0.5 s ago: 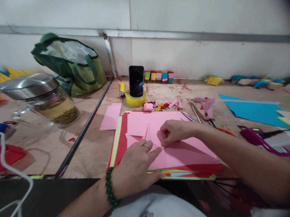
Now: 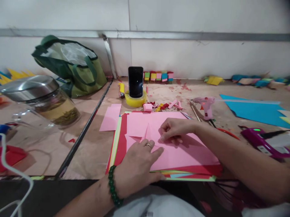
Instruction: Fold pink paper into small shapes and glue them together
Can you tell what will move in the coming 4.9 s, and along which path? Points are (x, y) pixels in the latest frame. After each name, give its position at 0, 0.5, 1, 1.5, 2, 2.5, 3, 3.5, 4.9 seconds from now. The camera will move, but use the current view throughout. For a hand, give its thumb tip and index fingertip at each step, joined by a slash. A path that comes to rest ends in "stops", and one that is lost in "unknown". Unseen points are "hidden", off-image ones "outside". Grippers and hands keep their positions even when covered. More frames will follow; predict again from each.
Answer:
folded pink paper: (145, 138) (144, 139) (144, 139) (144, 139) (144, 139) (144, 139) (145, 139) (147, 135) (146, 120)
left hand: (168, 178)/(163, 149) (173, 197)/(164, 151) (174, 197)/(163, 150) (163, 199)/(156, 158) (154, 197)/(148, 162) (144, 185)/(142, 168) (143, 159)/(135, 160) (147, 135)/(140, 130) (147, 113)/(149, 111)
right hand: (161, 141)/(168, 139) (160, 135)/(165, 136) (159, 133)/(165, 135) (160, 149)/(164, 137) (162, 149)/(166, 138) (163, 148)/(165, 140) (152, 135)/(156, 134) (154, 122)/(152, 119) (159, 126)/(150, 115)

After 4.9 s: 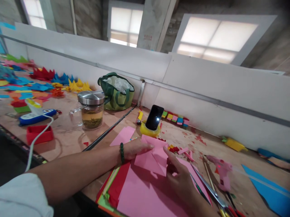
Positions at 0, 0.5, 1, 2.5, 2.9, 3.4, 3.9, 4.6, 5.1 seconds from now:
folded pink paper: (152, 155) (165, 150) (163, 154) (162, 151) (161, 152) (160, 152) (158, 149) (158, 145) (158, 145)
left hand: (158, 149)/(159, 148) (153, 146)/(155, 131) (159, 153)/(160, 152) (159, 153)/(155, 150) (160, 150)/(159, 152) (161, 151)/(158, 150) (158, 146)/(155, 150) (156, 142)/(154, 144) (157, 143)/(152, 147)
right hand: (164, 169)/(159, 152) (169, 159)/(166, 156) (165, 164)/(170, 145) (168, 155)/(165, 155) (165, 156)/(166, 162) (167, 154)/(163, 153) (163, 156)/(163, 154) (167, 155)/(167, 154) (166, 154)/(169, 158)

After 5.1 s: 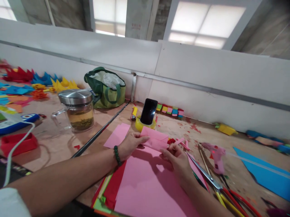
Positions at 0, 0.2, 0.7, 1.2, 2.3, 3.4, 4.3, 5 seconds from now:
folded pink paper: (155, 139) (157, 143) (159, 146) (159, 148) (152, 146) (160, 159) (159, 169) (158, 171)
left hand: (152, 137)/(147, 141) (154, 140)/(151, 143) (155, 143)/(151, 148) (153, 142)/(147, 147) (154, 140)/(152, 147) (158, 158)/(161, 159) (161, 162)/(155, 167) (159, 161)/(159, 162)
right hand: (163, 148)/(166, 150) (161, 149)/(160, 148) (161, 149)/(158, 151) (160, 152)/(157, 148) (154, 169)/(151, 148) (166, 160)/(162, 155) (161, 163)/(159, 160) (162, 161)/(164, 163)

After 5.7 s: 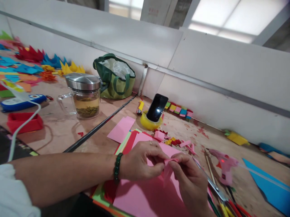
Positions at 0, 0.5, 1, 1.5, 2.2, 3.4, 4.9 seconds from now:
folded pink paper: (168, 171) (166, 172) (167, 176) (169, 182) (164, 177) (175, 163) (161, 155)
left hand: (164, 165)/(171, 163) (168, 164)/(172, 162) (166, 163)/(171, 167) (167, 168)/(170, 169) (168, 178)/(170, 180) (160, 182)/(164, 181) (169, 165)/(166, 166)
right hand: (170, 161)/(172, 164) (171, 161)/(173, 164) (171, 166)/(173, 171) (171, 164)/(173, 172) (169, 154)/(170, 161) (190, 145)/(189, 153) (176, 163)/(172, 161)

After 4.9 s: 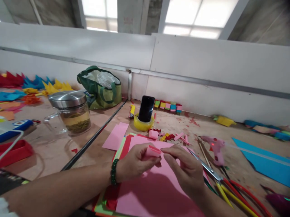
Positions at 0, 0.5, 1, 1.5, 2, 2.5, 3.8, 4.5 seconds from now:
folded pink paper: (153, 153) (154, 157) (156, 164) (157, 168) stops
left hand: (161, 160)/(159, 162) (160, 170)/(159, 167) (155, 175)/(156, 171) (157, 180)/(159, 175) (158, 181)/(159, 175) (158, 183)/(159, 177) (167, 170)/(160, 178) (165, 167)/(160, 177)
right hand: (167, 156)/(162, 156) (165, 158)/(162, 154) (163, 161)/(164, 166) (164, 163)/(165, 168) (165, 165)/(163, 167) (164, 165)/(165, 169) (167, 170)/(167, 173) (167, 170)/(164, 172)

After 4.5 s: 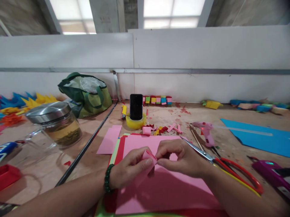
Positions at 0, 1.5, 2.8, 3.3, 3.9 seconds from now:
left hand: (154, 159)/(153, 170) (154, 161)/(152, 167) (155, 165)/(151, 148) (149, 157)/(153, 162) (158, 169)/(153, 165)
right hand: (157, 161)/(156, 165) (160, 161)/(158, 168) (157, 158)/(159, 163) (155, 152)/(155, 156) (153, 150)/(155, 155)

